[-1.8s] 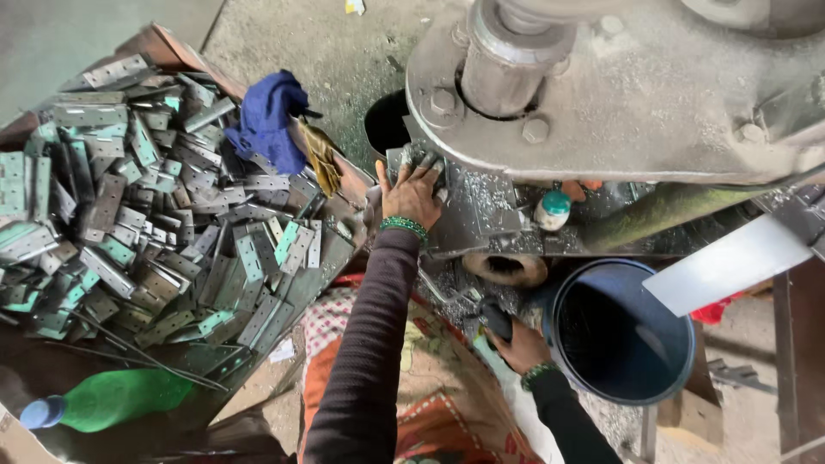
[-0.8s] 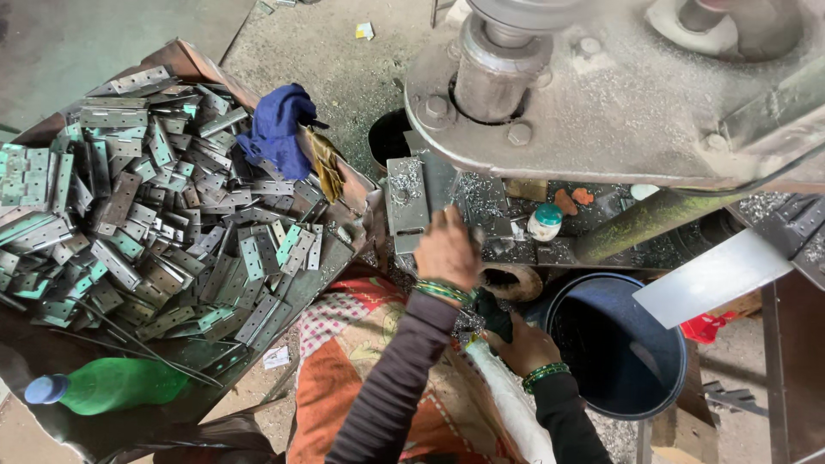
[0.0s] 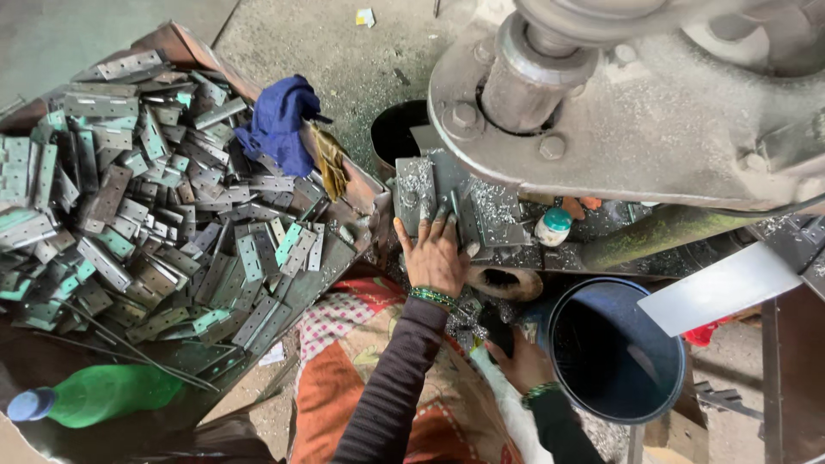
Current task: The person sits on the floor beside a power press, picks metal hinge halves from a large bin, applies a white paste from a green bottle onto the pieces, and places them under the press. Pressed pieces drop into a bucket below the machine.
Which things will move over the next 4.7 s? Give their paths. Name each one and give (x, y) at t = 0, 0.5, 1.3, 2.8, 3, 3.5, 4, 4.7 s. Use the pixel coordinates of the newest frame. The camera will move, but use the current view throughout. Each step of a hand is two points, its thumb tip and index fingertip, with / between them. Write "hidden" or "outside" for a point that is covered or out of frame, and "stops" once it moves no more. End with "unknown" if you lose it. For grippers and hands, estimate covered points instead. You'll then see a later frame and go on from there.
steel hinge: (462, 219) (459, 207) (455, 189) (452, 177) (451, 177) hidden hidden hidden
left hand: (456, 257)/(448, 216) (451, 233)/(447, 202) (450, 237)/(447, 206) (449, 224)/(447, 196) (448, 222)/(444, 211) (459, 234)/(450, 208) (256, 321)/(237, 301) (336, 280)/(313, 272)

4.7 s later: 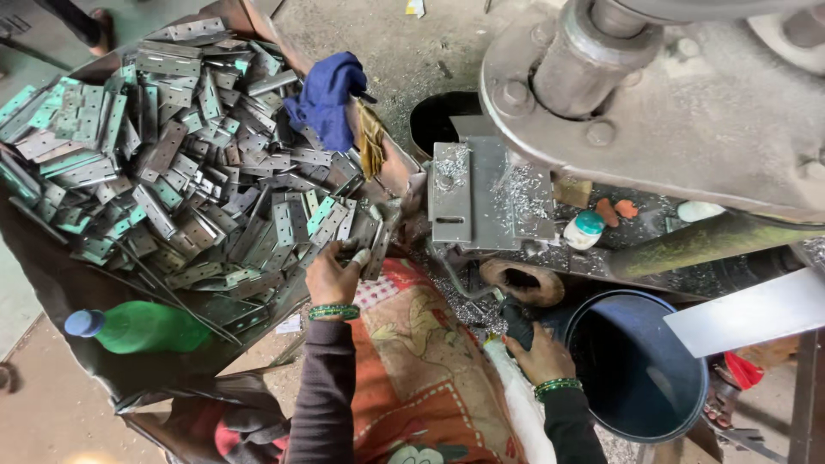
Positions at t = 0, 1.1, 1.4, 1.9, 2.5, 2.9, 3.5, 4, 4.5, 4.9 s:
steel hinge: (375, 251) (485, 229) (490, 229) (494, 222) (492, 232) (494, 215) (496, 211) (494, 210) (494, 204) (491, 195)
left hand: (362, 255)/(341, 245) (474, 238)/(452, 215) (489, 271)/(498, 222) (482, 249)/(498, 225) (500, 265)/(503, 239) (487, 255)/(480, 214) (485, 241)/(482, 211) (481, 239)/(480, 210) (479, 234)/(480, 209) (478, 226)/(479, 200)

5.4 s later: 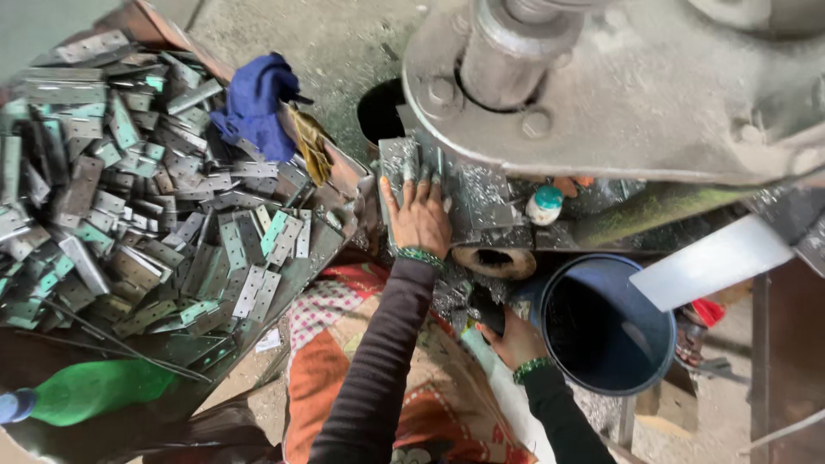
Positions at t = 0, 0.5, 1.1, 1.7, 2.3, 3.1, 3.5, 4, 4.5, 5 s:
metal lever with black wrapped grip: (489, 311) (486, 313) (484, 313) (484, 314) (489, 300) (491, 294) (489, 308) (485, 312) (486, 311) (490, 305)
steel hinge: (445, 174) (441, 170) (441, 172) (434, 166) (453, 236) (439, 200) (452, 199) (449, 197) (447, 183) (443, 171)
left hand: (434, 204)/(431, 177) (436, 207)/(431, 177) (432, 206)/(430, 176) (434, 193)/(432, 166) (444, 253)/(452, 237) (436, 223)/(428, 195) (451, 233)/(436, 197) (445, 227)/(434, 193) (448, 219)/(436, 185) (433, 211)/(432, 177)
right hand: (479, 326)/(495, 309) (476, 327)/(491, 310) (477, 328)/(495, 306) (476, 327)/(495, 309) (482, 319)/(508, 306) (483, 315)/(513, 303) (478, 326)/(500, 308) (475, 323)/(501, 300) (480, 323)/(506, 304) (485, 321)/(508, 303)

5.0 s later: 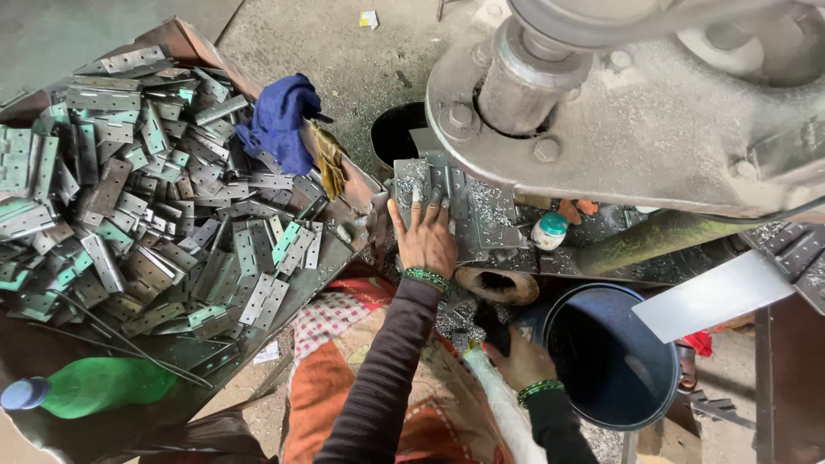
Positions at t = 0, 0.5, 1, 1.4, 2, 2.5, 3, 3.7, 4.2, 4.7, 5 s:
left hand: (442, 231)/(442, 199) (438, 215)/(442, 181) (445, 220)/(442, 194) (437, 220)/(440, 190) (442, 223)/(441, 200) (457, 244)/(449, 214) (288, 285)/(253, 267) (280, 296)/(266, 286) unknown
right hand: (487, 343)/(510, 327) (485, 344)/(509, 327) (485, 339)/(510, 327) (475, 339)/(500, 333) (471, 341)/(493, 326) (489, 335)/(514, 320) (492, 333)/(517, 315) (485, 345)/(512, 328) (478, 346)/(503, 333) stops

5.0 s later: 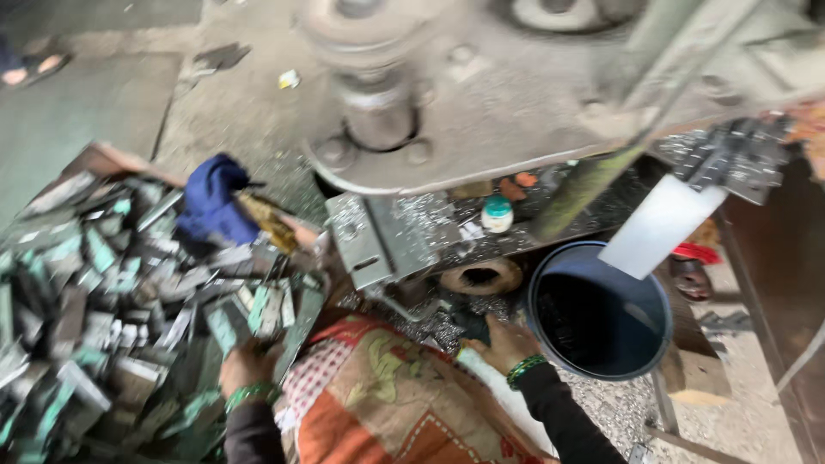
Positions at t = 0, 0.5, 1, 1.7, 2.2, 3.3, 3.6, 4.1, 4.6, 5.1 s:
metal lever with black wrapped grip: (469, 324) (478, 323) (479, 320) (478, 321) (480, 321) (484, 319) (482, 334) (483, 322) stops
steel hinge: (302, 322) (411, 255) (413, 258) (418, 281) (431, 284) (407, 235) (405, 233) (403, 219) (402, 219) (399, 214)
left hand: (284, 342)/(267, 334) (376, 283)/(390, 259) (417, 287)/(422, 256) (423, 301)/(438, 276) (431, 303)/(446, 276) (413, 269)/(397, 241) (411, 268)/(398, 242) (403, 253)/(396, 227) (403, 256)/(394, 231) (399, 245)/(390, 221)
right hand: (470, 344)/(490, 326) (478, 343)/(496, 315) (477, 341)/(496, 315) (477, 341)/(496, 318) (478, 341)/(495, 310) (477, 338)/(496, 317) (471, 341)/(492, 317) (479, 342)/(497, 322) (483, 342)/(503, 319) (482, 342)/(505, 320)

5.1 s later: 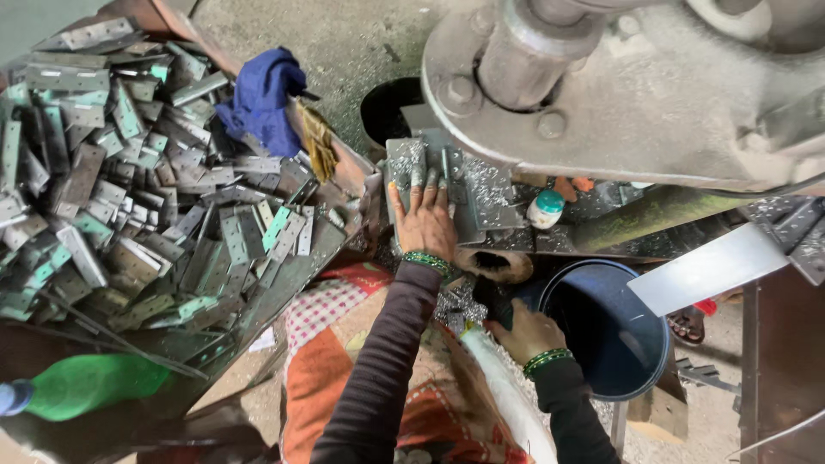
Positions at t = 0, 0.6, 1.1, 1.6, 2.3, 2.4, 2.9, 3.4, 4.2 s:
steel hinge: (451, 178) (448, 169) (448, 170) (446, 168) (449, 166) (457, 188) (460, 207) (458, 205) (453, 187)
left hand: (442, 210)/(439, 182) (440, 207)/(438, 174) (441, 207)/(437, 174) (435, 206)/(433, 176) (448, 197)/(437, 167) (456, 225)/(440, 182) (449, 232)/(451, 212) (453, 243)/(441, 198) (450, 215)/(441, 187)

